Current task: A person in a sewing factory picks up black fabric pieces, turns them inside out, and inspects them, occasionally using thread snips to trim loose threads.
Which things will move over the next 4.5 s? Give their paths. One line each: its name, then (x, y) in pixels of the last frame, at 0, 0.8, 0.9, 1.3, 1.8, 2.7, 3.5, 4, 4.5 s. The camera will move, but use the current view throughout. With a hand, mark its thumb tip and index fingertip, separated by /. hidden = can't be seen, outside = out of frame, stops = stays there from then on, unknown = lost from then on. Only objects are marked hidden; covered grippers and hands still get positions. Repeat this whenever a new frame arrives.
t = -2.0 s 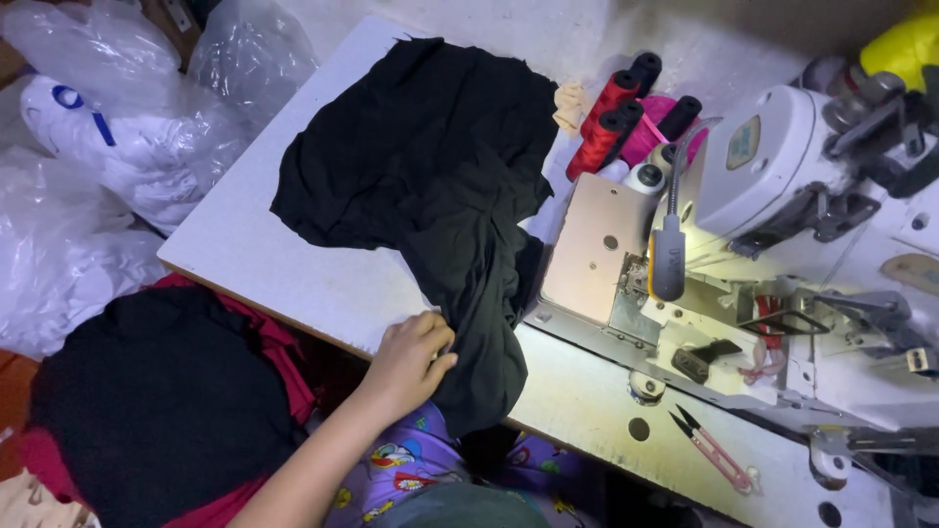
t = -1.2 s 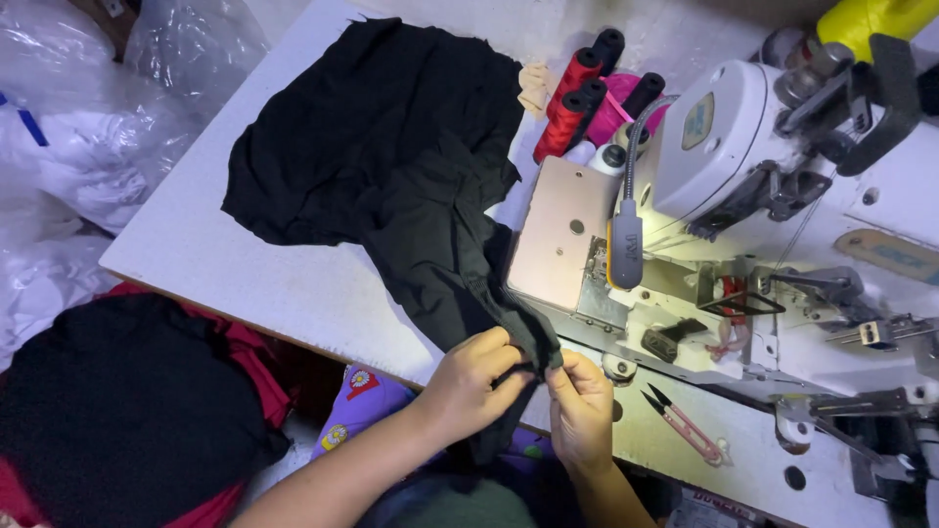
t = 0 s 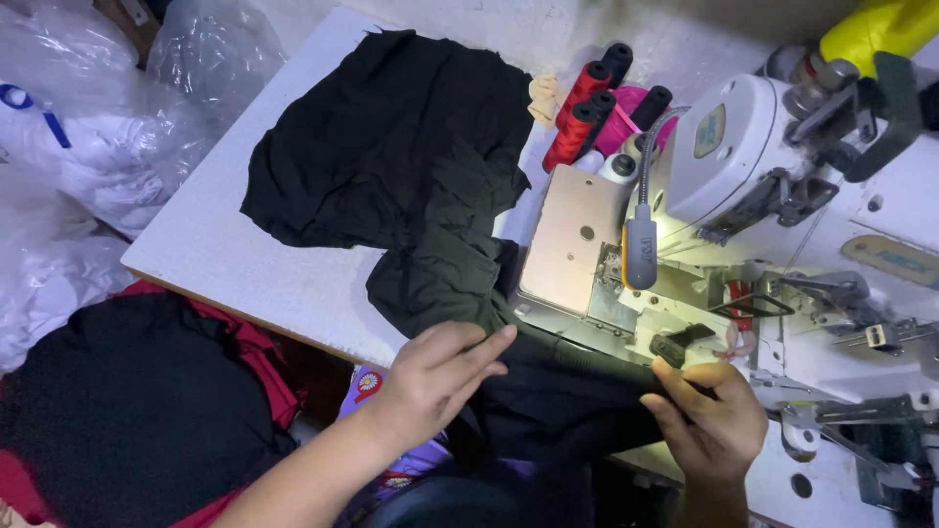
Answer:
black garment with white skull print: (499, 352) (511, 342) (520, 353) (532, 334) (537, 333) (546, 312) (476, 294) (475, 286) (511, 355)
left hand: (504, 366)/(507, 330) (555, 266)/(558, 263) (583, 254)/(590, 253) (599, 229)/(606, 234) (612, 221)/(618, 231) (612, 244)/(611, 238) (435, 196)/(464, 186) (425, 181)/(454, 170) (551, 338)/(555, 238)
right hand: (652, 390)/(662, 361) (565, 429)/(570, 424) (574, 419)/(585, 379) (585, 398)/(579, 377) (584, 395)/(578, 373) (610, 352)/(602, 335) (619, 300)/(609, 292) (611, 288)/(604, 288) (573, 446)/(552, 430)

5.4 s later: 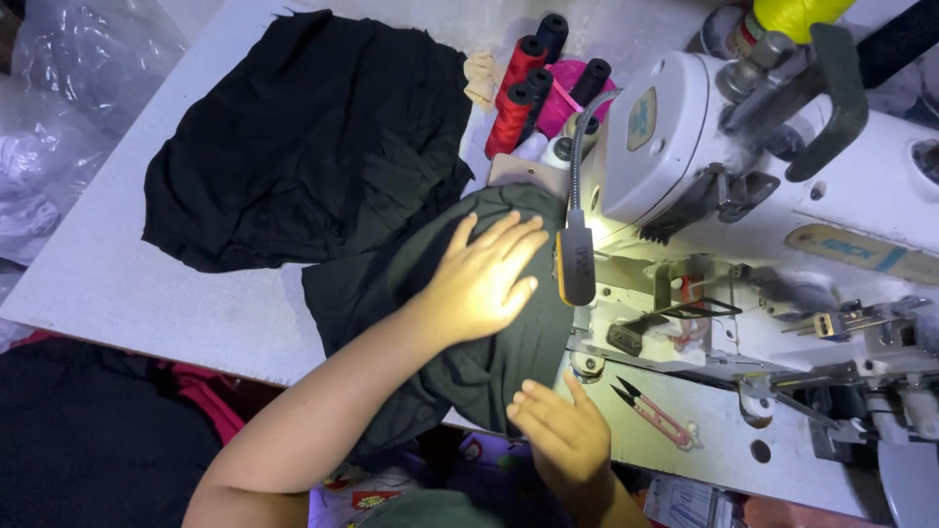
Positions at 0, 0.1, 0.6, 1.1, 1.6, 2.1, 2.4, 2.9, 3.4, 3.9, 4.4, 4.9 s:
black garment with white skull print: (455, 334) (455, 323) (427, 281) (438, 310) (417, 300) (440, 294) (452, 304) (438, 319) (424, 315) (449, 337) (476, 352) (480, 313)
left hand: (532, 281)/(545, 236) (529, 262)/(541, 219) (500, 373)/(500, 359) (438, 275)/(451, 275) (486, 354)/(512, 311) (512, 310)/(511, 266) (429, 294)/(426, 296) (413, 309)/(428, 307) (374, 236)/(393, 212) (517, 395)/(537, 382) (535, 295)/(547, 248) (538, 233)/(556, 206)
right hand: (532, 424)/(511, 414) (542, 411)/(517, 395) (553, 342)/(538, 344) (547, 309)/(541, 304) (520, 382)/(498, 367) (537, 403)/(515, 397) (549, 362)/(529, 358) (563, 301)/(537, 270) (542, 306)/(543, 299) (533, 495)/(504, 480) (532, 456)/(509, 448) (567, 376)/(536, 367)

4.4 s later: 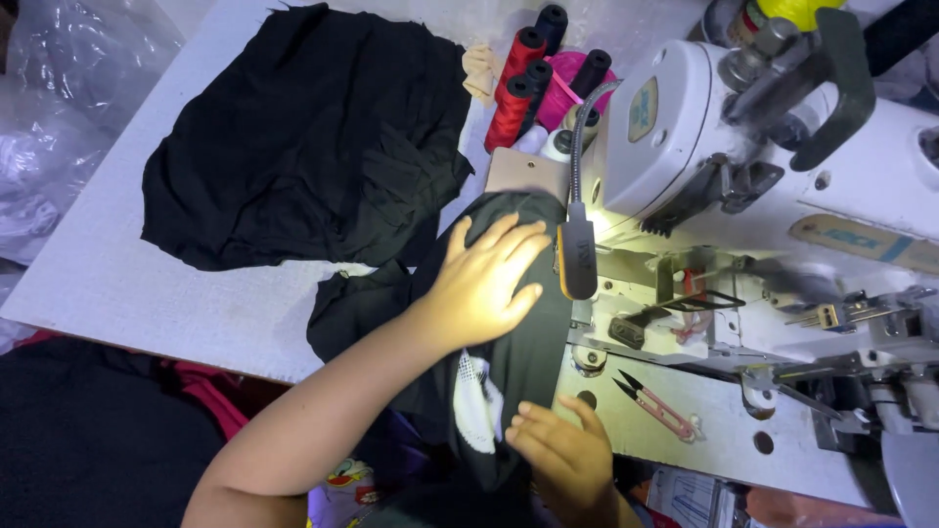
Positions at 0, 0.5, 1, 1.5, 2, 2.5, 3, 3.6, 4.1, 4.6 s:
black garment with white skull print: (477, 345) (481, 306) (461, 299) (415, 319) (463, 346) (458, 305) (477, 289) (459, 304) (473, 304) (481, 288)
left hand: (536, 288)/(547, 240) (538, 225)/(556, 197) (435, 283)/(435, 269) (305, 299)/(291, 247) (445, 290)/(452, 244) (527, 297)/(538, 263) (477, 272)/(504, 228) (524, 359)/(554, 315) (530, 313)/(536, 267) (525, 242)/(533, 201)
right hand: (534, 447)/(511, 440) (568, 368)/(537, 359) (574, 317)/(548, 323) (527, 321)/(517, 320) (495, 508)/(488, 508) (513, 460)/(498, 447) (554, 363)/(531, 355) (535, 438)/(508, 433) (533, 449)/(513, 445) (574, 382)/(542, 371)

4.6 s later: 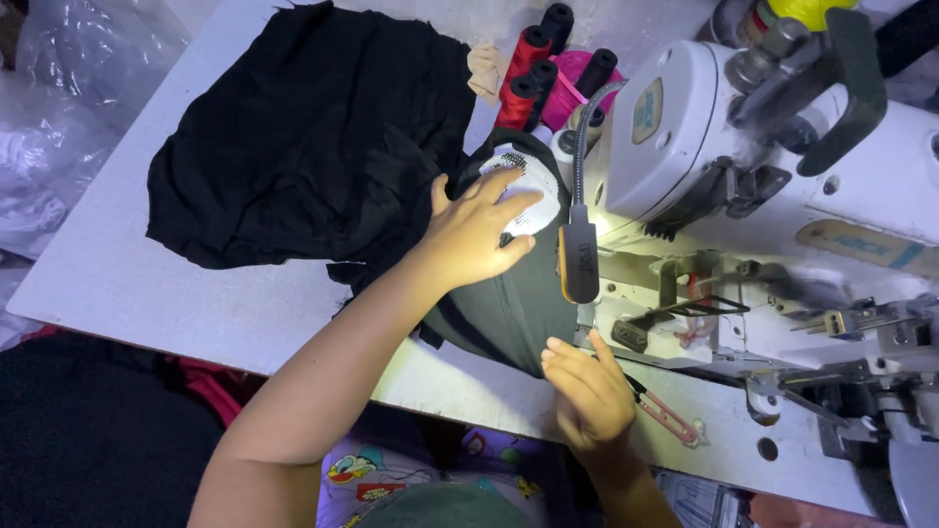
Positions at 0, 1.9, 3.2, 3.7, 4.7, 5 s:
black garment with white skull print: (484, 286) (476, 268) (432, 327) (460, 406) (69, 466) (49, 479)
left hand: (529, 240)/(538, 199) (537, 210)/(540, 202) (451, 276)/(457, 231) (302, 467)/(284, 465) outside (65, 417)/(71, 403)

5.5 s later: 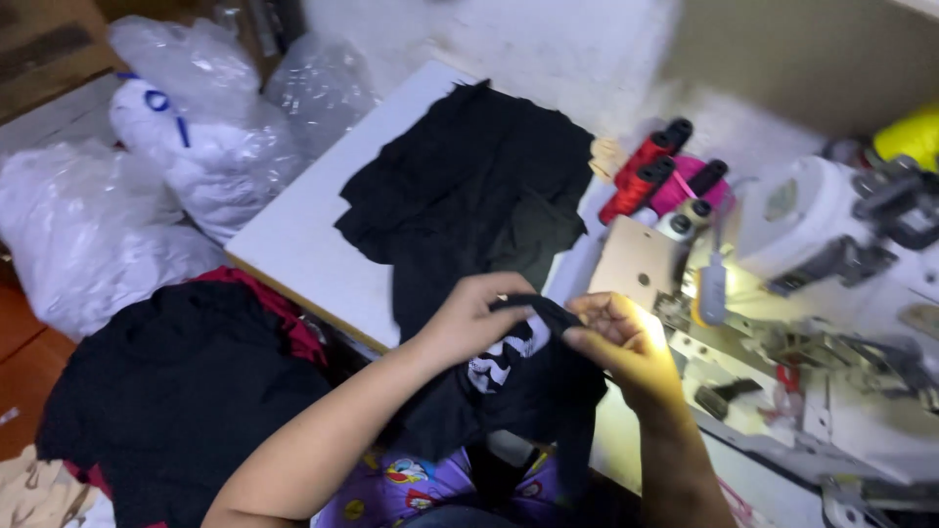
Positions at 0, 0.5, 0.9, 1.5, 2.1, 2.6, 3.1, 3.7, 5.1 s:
black garment with white graphic print: (491, 352) (486, 364) (486, 358) (483, 319) (503, 334) (506, 349) (534, 380) (540, 346) (575, 321)
left hand: (532, 312)/(538, 300) (545, 275)/(543, 285) (549, 279)/(551, 278) (444, 315)/(451, 286) (517, 371)/(506, 356) (536, 340)/(534, 341) (537, 351)/(549, 343) (661, 295)/(662, 282) (698, 269)/(685, 282)
right hand: (563, 336)/(567, 308) (545, 366)/(557, 349) (506, 390)/(487, 382) (567, 371)/(561, 350) (577, 407)/(589, 384) (590, 411)/(585, 405) (663, 397)/(663, 389) (636, 420)/(626, 395) (678, 413)/(659, 393)

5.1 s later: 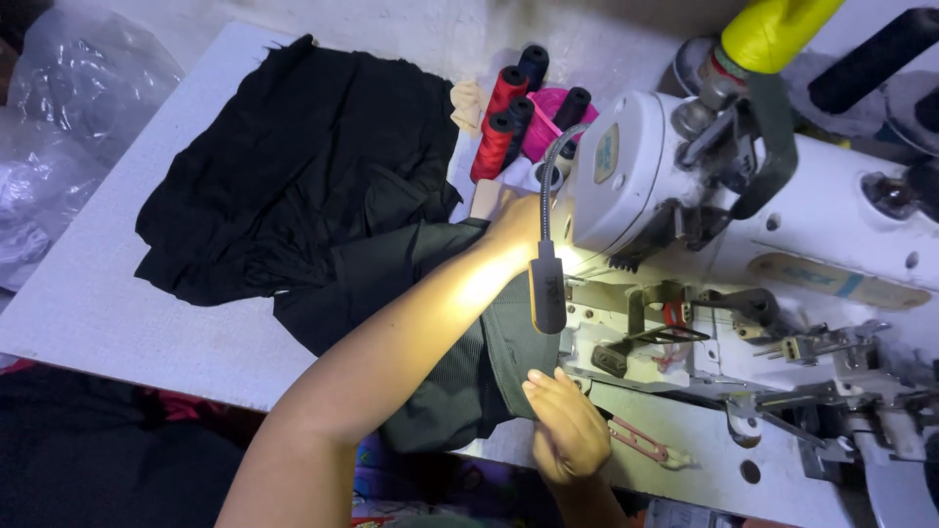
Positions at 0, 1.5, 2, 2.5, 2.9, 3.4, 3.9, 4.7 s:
black garment with white graphic print: (433, 330) (434, 336) (435, 332) (445, 339) (439, 332) (438, 309) (440, 311) (449, 326)
left hand: (562, 230)/(553, 246) (521, 401)/(510, 377) (520, 326)/(527, 281) (509, 285)/(501, 285) (452, 364)/(466, 360) (459, 297)/(463, 325) (501, 304)/(475, 293) (457, 336)/(473, 353)
right hand: (554, 414)/(530, 397) (534, 454)/(522, 445) (545, 416)/(525, 405) (539, 355)/(541, 352) (543, 459)/(528, 454) (542, 388)/(534, 383) (537, 346)/(542, 342) (552, 440)/(535, 431)

